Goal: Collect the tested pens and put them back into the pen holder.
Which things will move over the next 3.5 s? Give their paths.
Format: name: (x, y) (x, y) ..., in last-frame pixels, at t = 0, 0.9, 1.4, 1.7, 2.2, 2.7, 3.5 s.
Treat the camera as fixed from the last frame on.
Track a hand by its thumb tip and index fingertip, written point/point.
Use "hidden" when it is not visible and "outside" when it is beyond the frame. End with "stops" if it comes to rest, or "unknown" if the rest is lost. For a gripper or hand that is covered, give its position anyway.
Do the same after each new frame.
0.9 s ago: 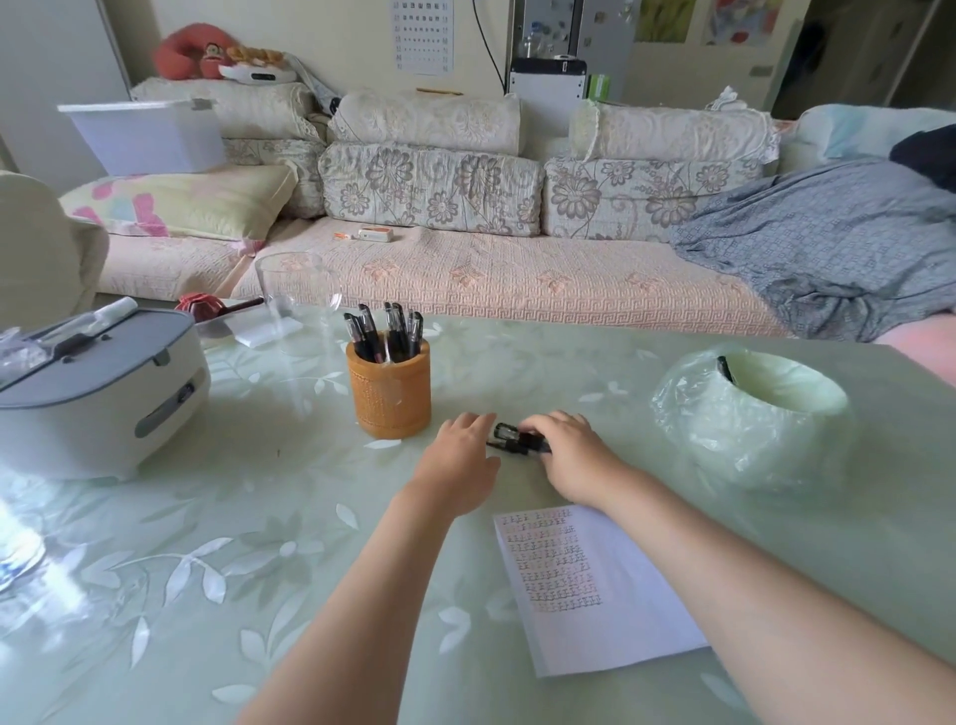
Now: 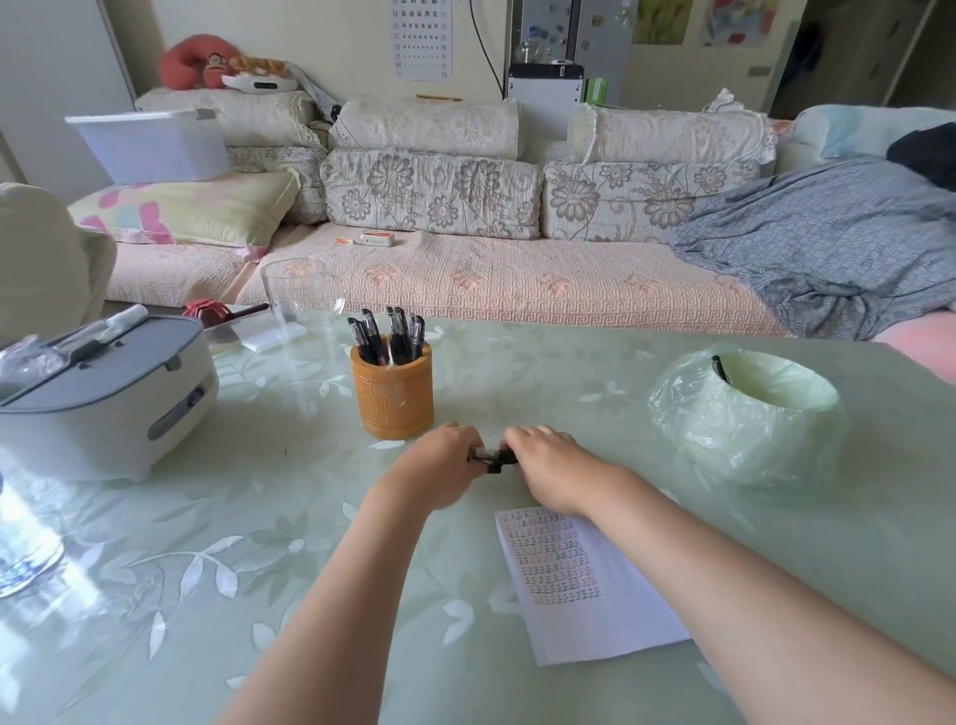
bunch of black pens: (496, 457) (468, 386) (415, 283) (405, 329) (392, 332) stops
left hand: (484, 457)/(478, 446) (425, 357)/(419, 330) (386, 376)/(370, 349) (388, 372)/(366, 347) (388, 365)/(354, 340) (388, 366)/(354, 339) (385, 373)/(357, 342)
right hand: (534, 459)/(508, 448) (470, 383)/(445, 375) (408, 288)/(399, 283) (398, 338)/(412, 334) (379, 330)/(368, 283) (384, 327)/(386, 298) (384, 326)/(374, 291)

